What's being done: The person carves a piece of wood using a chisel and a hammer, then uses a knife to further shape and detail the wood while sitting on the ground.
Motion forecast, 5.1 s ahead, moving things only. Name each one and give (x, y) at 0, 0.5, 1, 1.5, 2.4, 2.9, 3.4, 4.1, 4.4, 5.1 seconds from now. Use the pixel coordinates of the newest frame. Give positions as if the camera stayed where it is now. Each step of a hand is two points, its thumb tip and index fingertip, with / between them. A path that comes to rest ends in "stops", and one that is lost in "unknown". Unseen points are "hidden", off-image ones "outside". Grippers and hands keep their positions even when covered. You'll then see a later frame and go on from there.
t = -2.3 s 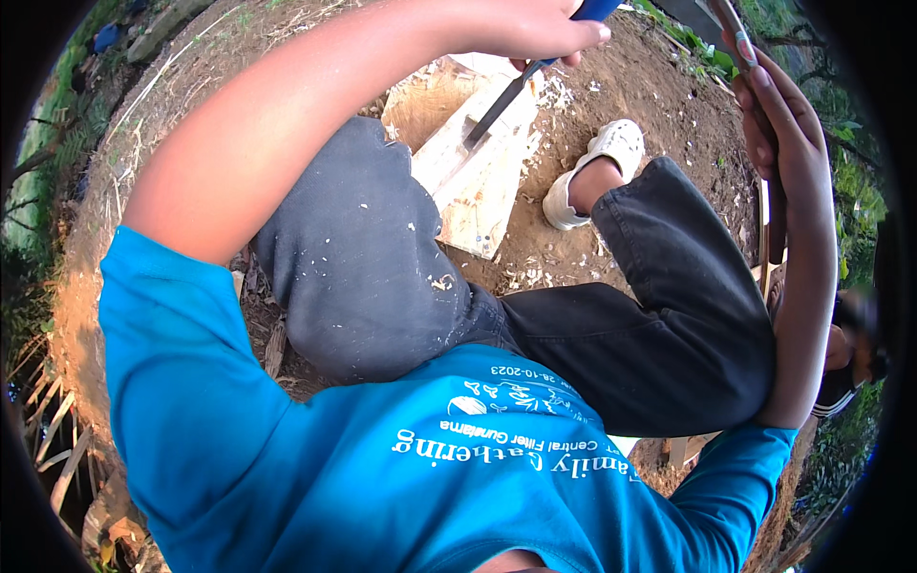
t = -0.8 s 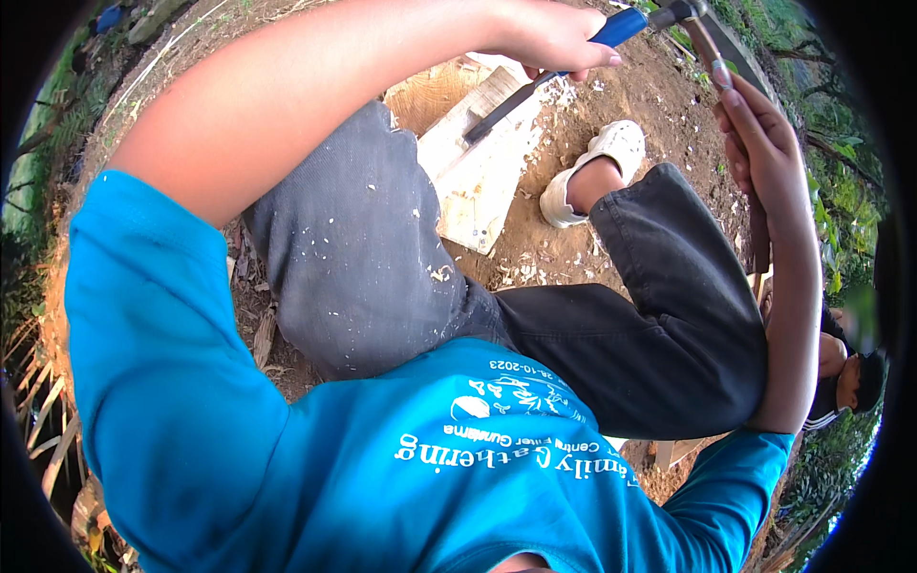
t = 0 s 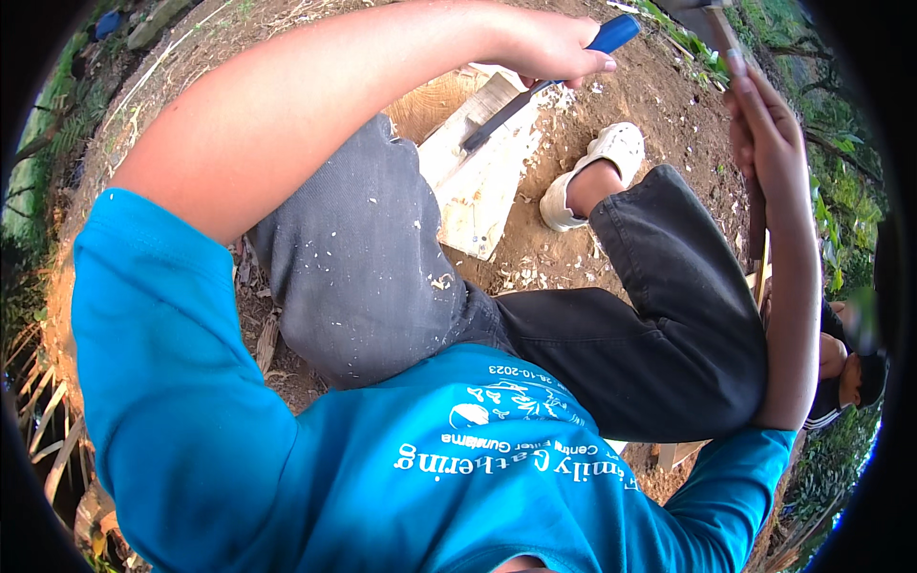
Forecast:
blue-handled chisel: (550, 77) (548, 80) (538, 75) (532, 77) (499, 117) (525, 65) (522, 62) (535, 77) (534, 86) (529, 60)
wooden-handled hammer: (745, 100) (758, 106) (753, 97) (724, 118) (720, 119) (750, 107) (753, 101) (761, 97) (741, 103) (743, 99)
left hand: (611, 64)/(594, 63) (610, 70)/(582, 62) (607, 67)/(576, 64) (587, 57)/(577, 45) (557, 110)/(531, 85) (597, 24)/(576, 22) (584, 23)/(556, 23) (598, 53)/(587, 35) (595, 72)/(567, 57) (597, 18)/(576, 24)
right hand: (738, 77)/(719, 58) (741, 76)/(728, 55) (742, 68)/(726, 45) (712, 82)/(698, 59) (700, 85)/(690, 64) (744, 85)/(726, 53) (751, 75)/(733, 44) (762, 69)/(739, 40) (731, 80)/(713, 62) (739, 77)/(719, 49)

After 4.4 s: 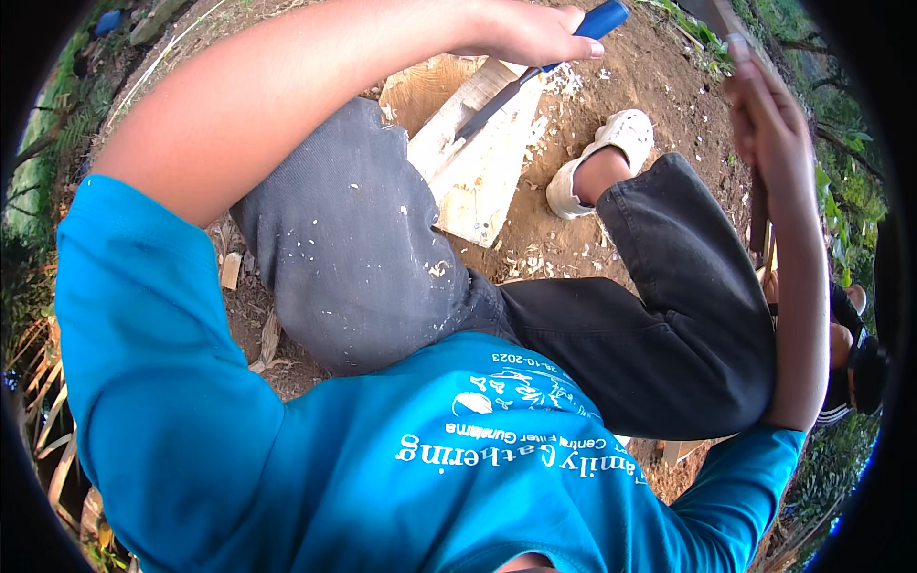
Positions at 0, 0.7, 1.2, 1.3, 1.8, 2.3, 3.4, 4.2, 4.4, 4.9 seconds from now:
blue-handled chisel: (536, 70) (530, 43) (532, 49) (535, 51) (545, 64) (520, 92) (638, 122) (697, 82) (697, 82) (666, 86)
wooden-handled hammer: (749, 89) (752, 84) (758, 79) (721, 98) (778, 86) (732, 96) (759, 122) (792, 142) (794, 144) (782, 131)
pale piece of carving wood: (458, 126) (458, 126) (458, 126) (458, 126) (458, 126) (458, 126) (458, 126) (491, 134) (489, 136) (495, 158)
left hand: (599, 56)/(570, 41) (598, 0)/(577, 7) (593, 10)/(570, 18) (601, 14)/(576, 20) (613, 50)/(598, 49) (600, 81)/(563, 85) (506, 136)/(556, 39) (506, 158)/(480, 95) (500, 156)/(472, 91) (651, 134)/(647, 76)
right hand: (738, 64)/(720, 47) (746, 62)/(726, 33) (756, 55)/(734, 20) (708, 78)/(695, 54) (775, 60)/(748, 29) (724, 71)/(707, 48) (723, 50)/outside (801, 57)/(786, 33) (799, 59)/(782, 29) (769, 44)/(755, 22)

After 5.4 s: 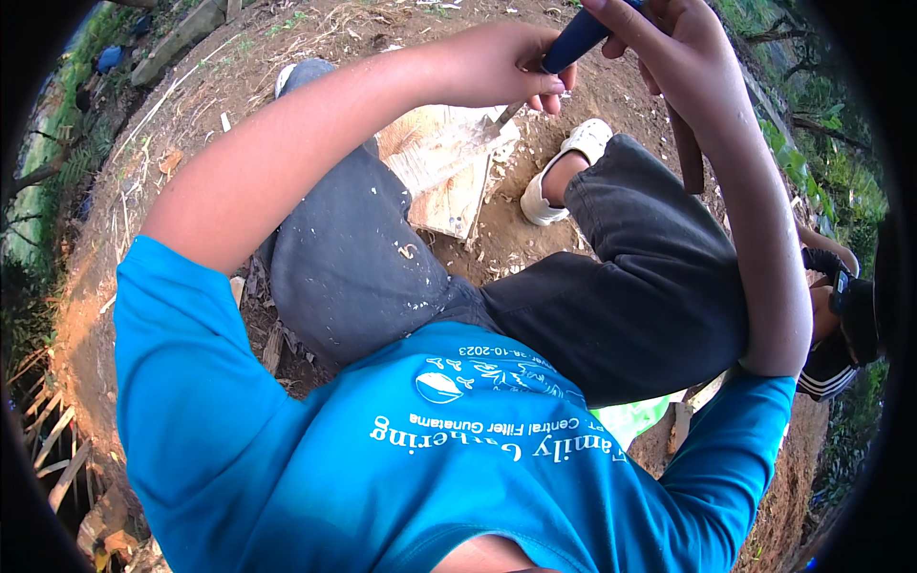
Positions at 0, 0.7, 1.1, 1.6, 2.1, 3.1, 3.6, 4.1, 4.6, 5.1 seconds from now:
blue-handled chisel: (550, 63) (530, 54) (564, 68) (559, 56) (541, 45) (565, 58) (566, 58) (566, 61) (559, 69) (550, 70)
wooden-handled hammer: (659, 60) (633, 56) (714, 116) (764, 137) (763, 139) (724, 125) (719, 125) (713, 125) (712, 127) (716, 122)
left hand: (564, 86)/(566, 85) (564, 59)/(551, 35) (602, 87)/(585, 66) (606, 54)/(586, 37) (583, 42)/(573, 29) (606, 63)/(587, 43) (601, 57)/(592, 39) (601, 62)/(595, 44) (602, 74)/(584, 58) (591, 67)/(579, 53)
right hand: outside (543, 7)/outside (700, 91)/(689, 57) (757, 127)/(748, 85) (759, 125)/(746, 77) (725, 96)/(711, 68) (721, 97)/(703, 72) (701, 96)/(683, 84) (699, 98)/(682, 93) (703, 89)/(687, 70)

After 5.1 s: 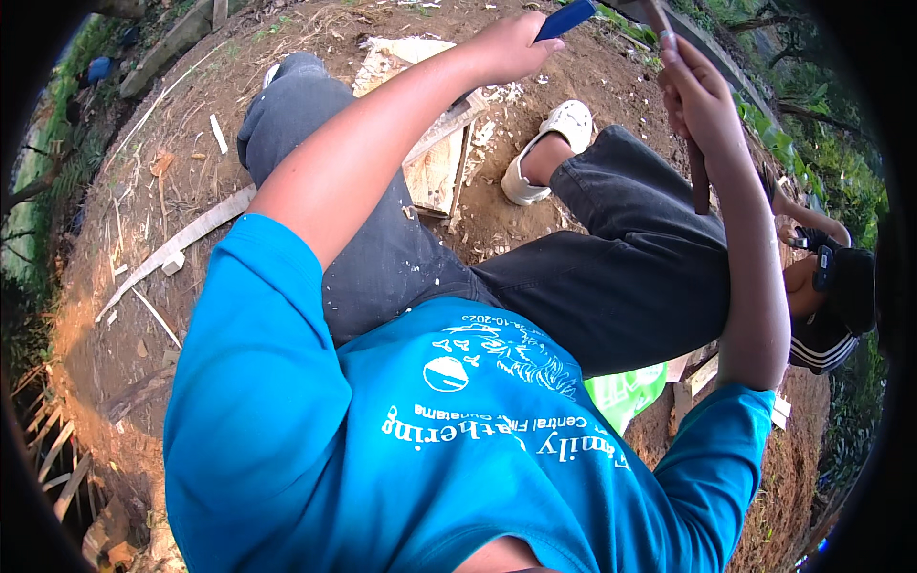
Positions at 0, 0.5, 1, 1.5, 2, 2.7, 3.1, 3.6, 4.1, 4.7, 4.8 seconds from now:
blue-handled chisel: (521, 49) (519, 49) (511, 64) (520, 30) (517, 28) (515, 33) (509, 38) (523, 39) stops
wooden-handled hammer: (682, 80) (688, 71) (680, 79) (697, 70) (709, 59) (686, 70) (673, 74) (691, 62) (682, 68) (686, 67) (699, 59)
left hand: (560, 43)/(549, 32) (563, 48)/(547, 36) (554, 72)/(536, 64) (559, 17)/(548, 10) (553, 20)/(543, 11) (558, 22)/(553, 8) (558, 25)/(549, 21) (561, 31)/(549, 21) (572, 39)/(552, 25) stops
right hand: (664, 49)/(650, 36) (685, 41)/(669, 34) (661, 48)/(646, 33) (686, 40)/(666, 15) (693, 30)/(673, 5) (677, 33)/(659, 19) (653, 36)/(642, 27) (682, 29)/(666, 20) (664, 34)/(650, 27) (668, 35)/(654, 29) (690, 29)/(672, 17)

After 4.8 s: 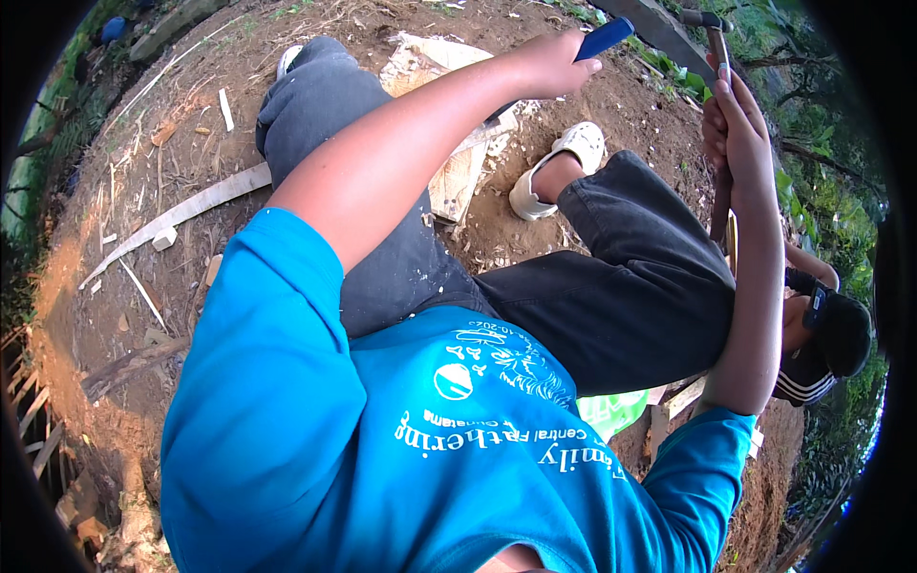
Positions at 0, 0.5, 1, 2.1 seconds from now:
blue-handled chisel: (559, 66) (527, 41) (517, 30) (514, 42)
wooden-handled hammer: (725, 109) (712, 122) (706, 123) (697, 66)
left hand: (602, 70)/(583, 57) (582, 17)/(555, 42) (574, 9)/(548, 34) (569, 25)/(541, 47)
right hand: (722, 80)/(705, 64) (700, 94)/(686, 72) (693, 94)/(680, 68) (688, 54)/(680, 18)

